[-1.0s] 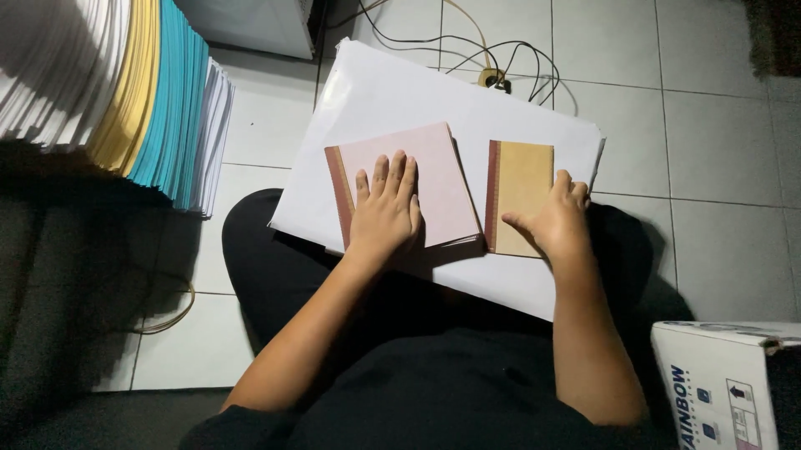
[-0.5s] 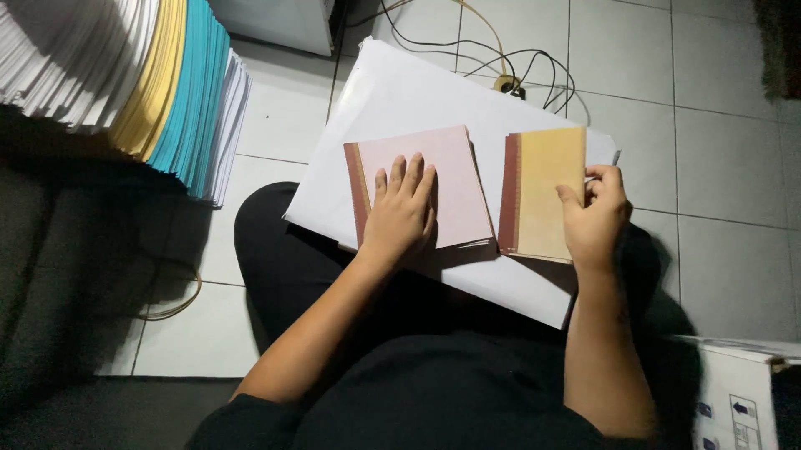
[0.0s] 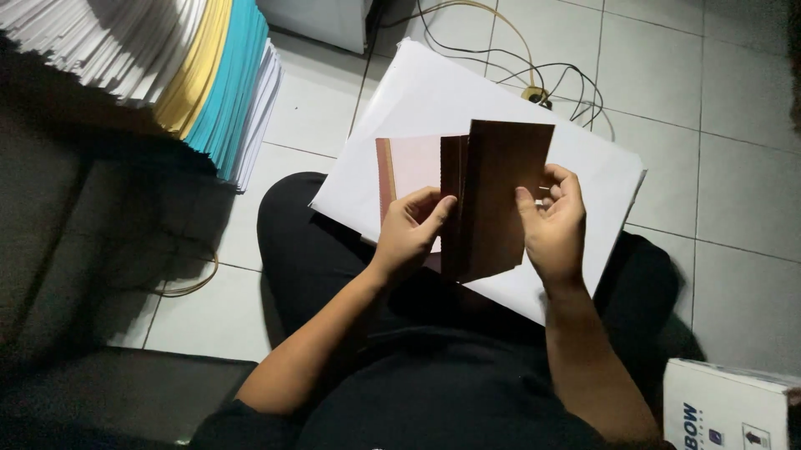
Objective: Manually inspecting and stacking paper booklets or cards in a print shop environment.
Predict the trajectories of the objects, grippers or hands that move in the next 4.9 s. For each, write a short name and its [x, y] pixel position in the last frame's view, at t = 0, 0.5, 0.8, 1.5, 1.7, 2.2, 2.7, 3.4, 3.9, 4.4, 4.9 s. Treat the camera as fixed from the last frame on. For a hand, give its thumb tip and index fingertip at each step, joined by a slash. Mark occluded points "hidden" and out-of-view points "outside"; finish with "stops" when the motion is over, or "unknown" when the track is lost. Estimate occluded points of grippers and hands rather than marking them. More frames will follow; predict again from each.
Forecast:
stack of pink sheets with brown edge: [423, 172] [423, 172] [423, 172] [423, 172] [423, 172] [423, 172] [423, 172] [433, 198] [433, 207] [492, 204] [497, 182]
folded yellow and pink sheet: [501, 198] [450, 213] [455, 226] [483, 177] [450, 177] [432, 196] hidden hidden hidden hidden hidden
folded yellow and pink sheet: hidden [443, 142] [439, 142] [431, 267] [390, 283] [336, 223] [427, 203] hidden hidden hidden hidden
left hand: [451, 199]/[460, 195] [435, 196]/[444, 198] [429, 191]/[432, 194] [417, 216]/[402, 197] [387, 218]/[378, 218] [318, 190]/[324, 200] [380, 178]/[358, 160] [397, 189]/[355, 156] [397, 188]/[384, 167] [440, 197]/[432, 165] [450, 200]/[418, 159]
right hand: [522, 188]/[540, 168] [454, 208]/[474, 199] [463, 220]/[474, 193] [529, 171]/[526, 170] [511, 171]/[510, 169] [486, 182]/[503, 164] [481, 203]/[507, 167] [470, 195]/[493, 178] [463, 208]/[480, 190] [511, 204]/[525, 189] [522, 206]/[550, 170]

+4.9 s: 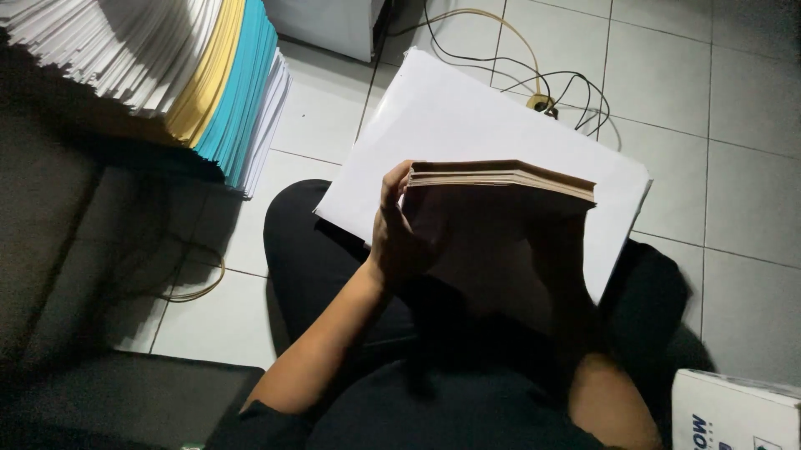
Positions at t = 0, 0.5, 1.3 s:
stack of pink sheets with brown edge: [498, 194] [497, 199] [466, 200]
left hand: [452, 209]/[421, 169] [442, 203]/[427, 173] [480, 196]/[476, 158]
right hand: [525, 215]/[553, 179] [537, 218]/[612, 158] [502, 187]/[508, 176]

